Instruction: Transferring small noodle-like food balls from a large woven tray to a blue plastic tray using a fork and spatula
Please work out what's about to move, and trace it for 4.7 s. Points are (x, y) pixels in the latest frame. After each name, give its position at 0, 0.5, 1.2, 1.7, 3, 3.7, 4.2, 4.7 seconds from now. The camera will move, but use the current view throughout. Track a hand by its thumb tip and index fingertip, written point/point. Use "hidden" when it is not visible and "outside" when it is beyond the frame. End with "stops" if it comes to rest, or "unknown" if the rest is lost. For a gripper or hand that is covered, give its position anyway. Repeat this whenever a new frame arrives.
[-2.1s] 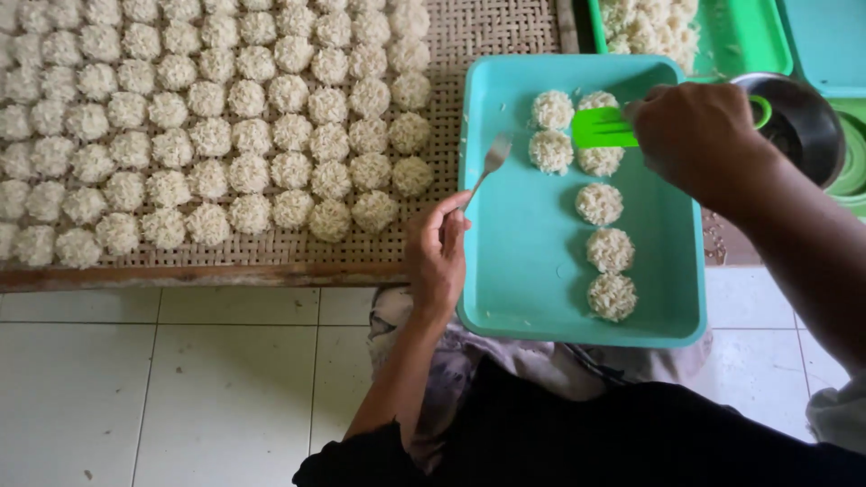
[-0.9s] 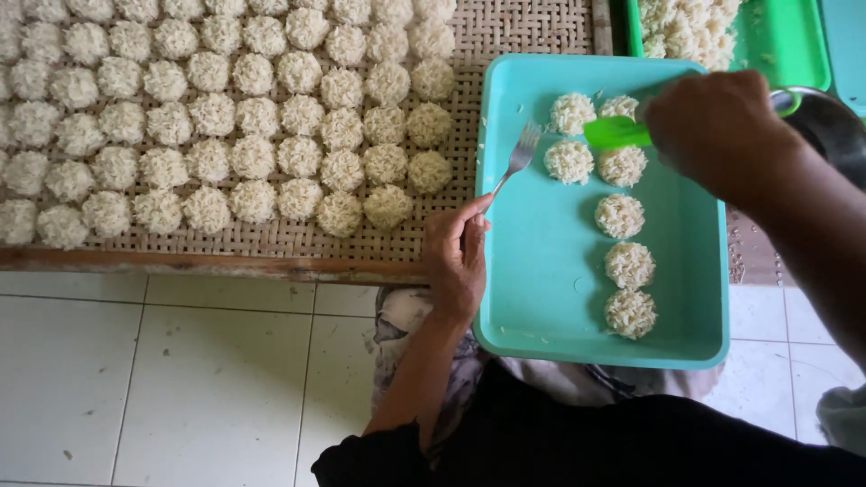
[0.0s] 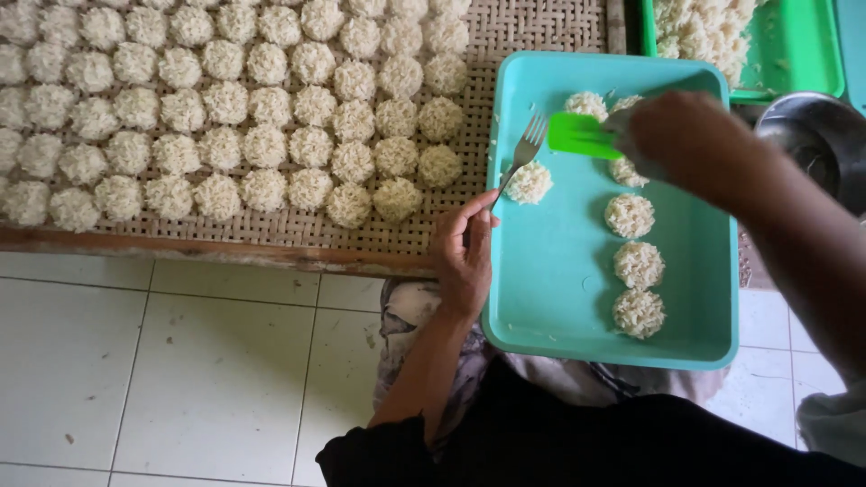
green plastic spatula: (609, 138) (551, 166) (564, 164) (595, 167) (584, 151) (633, 160) (614, 132) (550, 162)
metal fork: (521, 157) (522, 154) (520, 153) (518, 155) (521, 155) (512, 152) (516, 151) (506, 147)
white noodle-like food ball: (528, 183) (536, 189) (552, 185) (525, 175) (527, 154) (524, 173) (524, 173) (532, 174)
right hand: (632, 142)/(612, 128) (593, 163)/(570, 167) (598, 165)/(574, 161) (637, 160)/(589, 149) (615, 152)/(578, 141) (646, 160)/(653, 171) (639, 143)/(625, 129) (583, 159)/(551, 156)

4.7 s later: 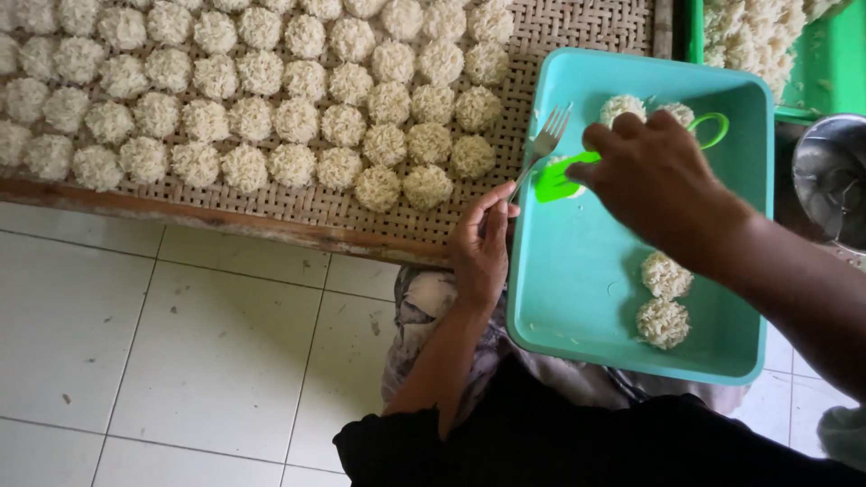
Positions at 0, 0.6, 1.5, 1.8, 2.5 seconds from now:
green plastic spatula: (582, 168) (602, 157) (659, 158) (653, 148) (646, 181)
right hand: (617, 167)/(584, 162) (647, 160)/(616, 149) (692, 157)/(680, 151) (688, 142)/(671, 139) (662, 171)/(654, 171)

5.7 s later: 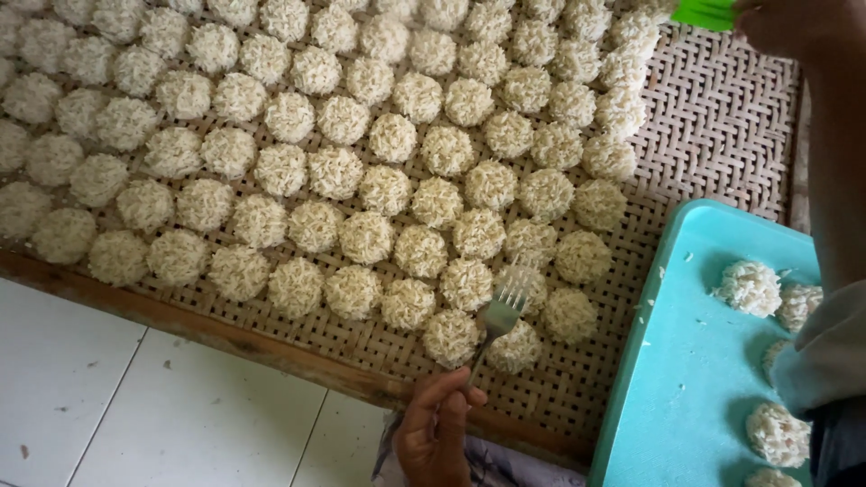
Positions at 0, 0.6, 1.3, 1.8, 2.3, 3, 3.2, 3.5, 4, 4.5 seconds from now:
green plastic spatula: (717, 12) (690, 24) (705, 16) hidden hidden (785, 273) (743, 269) (777, 311) (783, 314) (811, 293)
metal fork: (499, 319) (504, 319) (507, 321) (523, 324) (635, 346) (670, 354) (667, 347) stops
white noodle-like food ball: (750, 288) (750, 288) (750, 288) (750, 288) (750, 288) (750, 288) (750, 288) (752, 311) (757, 316) (735, 293)
left hand: (456, 399)/(465, 378) (463, 401)/(470, 376) (465, 402)/(472, 378) (477, 401)/(484, 375) (585, 414)/(592, 382) (608, 405)/(603, 385) (607, 395)/(602, 382) (606, 389)/(605, 376) (606, 390)/(604, 378) (611, 400)/(604, 377)
right hand: (792, 14)/(781, 27) (710, 37)/(705, 30) (751, 30)/(737, 16) unknown

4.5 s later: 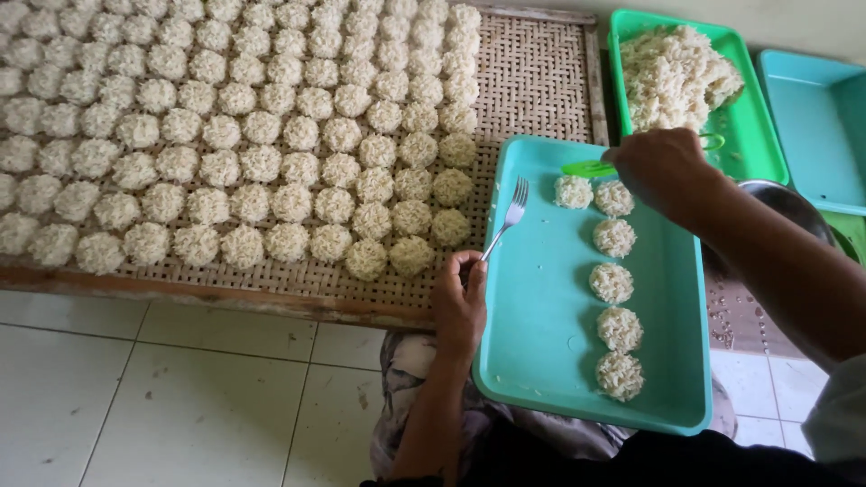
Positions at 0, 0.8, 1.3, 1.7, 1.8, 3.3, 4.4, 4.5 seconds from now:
green plastic spatula: (604, 168) (617, 174) (607, 186) (576, 188) (571, 186) (576, 177) (569, 177) (573, 194)
white noodle-like food ball: (574, 192) (559, 197) (533, 202) (530, 207) (524, 215) (526, 172) (536, 176) (534, 175)
right hand: (639, 168)/(616, 158) (653, 182)/(639, 179) (640, 195)/(642, 197) (598, 194)/(582, 181) (604, 187)/(582, 173) (616, 179)/(586, 174) (614, 170)/(614, 176) (615, 187)/(616, 189)

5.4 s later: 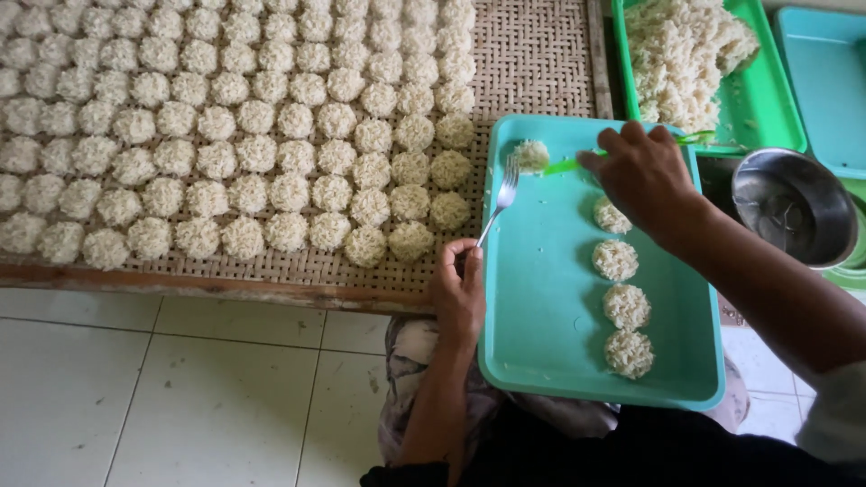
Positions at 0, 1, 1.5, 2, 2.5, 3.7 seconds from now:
green plastic spatula: (575, 162) (553, 137) (543, 138) (586, 133) (575, 156) (564, 182)
right hand: (609, 160)/(590, 161) (592, 130)/(566, 128) (585, 128)/(570, 123) (617, 139)/(611, 131) (600, 163)/(611, 163) (575, 185)/(575, 185)

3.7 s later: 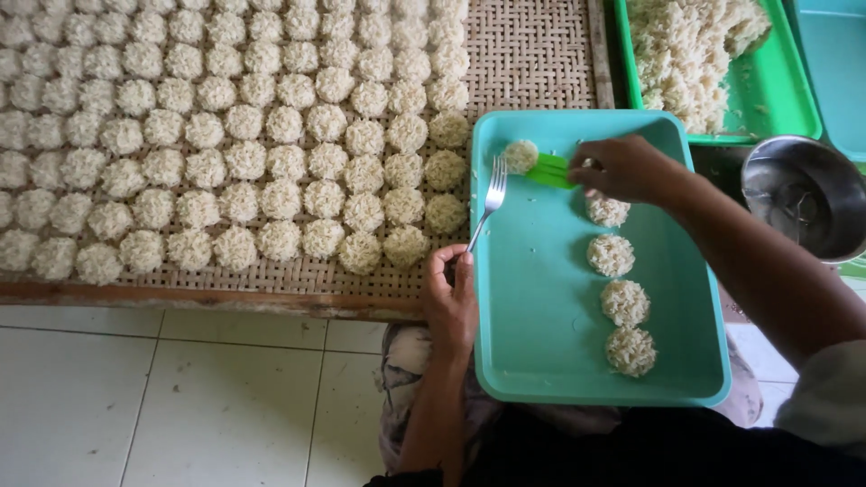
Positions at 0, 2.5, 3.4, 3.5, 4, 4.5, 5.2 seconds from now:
green plastic spatula: (563, 173) (645, 24) (644, 166) (618, 164) (652, 134) (622, 141) (588, 166)
metal fork: (491, 204) (465, 208) (494, 212) stops
white noodle-like food ball: (521, 157) hidden outside outside outside hidden hidden
white noodle-like food ball: (609, 160) (609, 160) (595, 157) (582, 154) (533, 186) stops
left hand: (467, 257)/(466, 253) (447, 262)/(450, 248) (469, 265)/(469, 254) stops
right hand: (574, 176)/(575, 176) (714, 62)/(698, 35) (670, 171)/(654, 161) (648, 169)/(632, 157) (682, 134)/(666, 117) (655, 157)/(624, 142) (623, 164)/(606, 159)

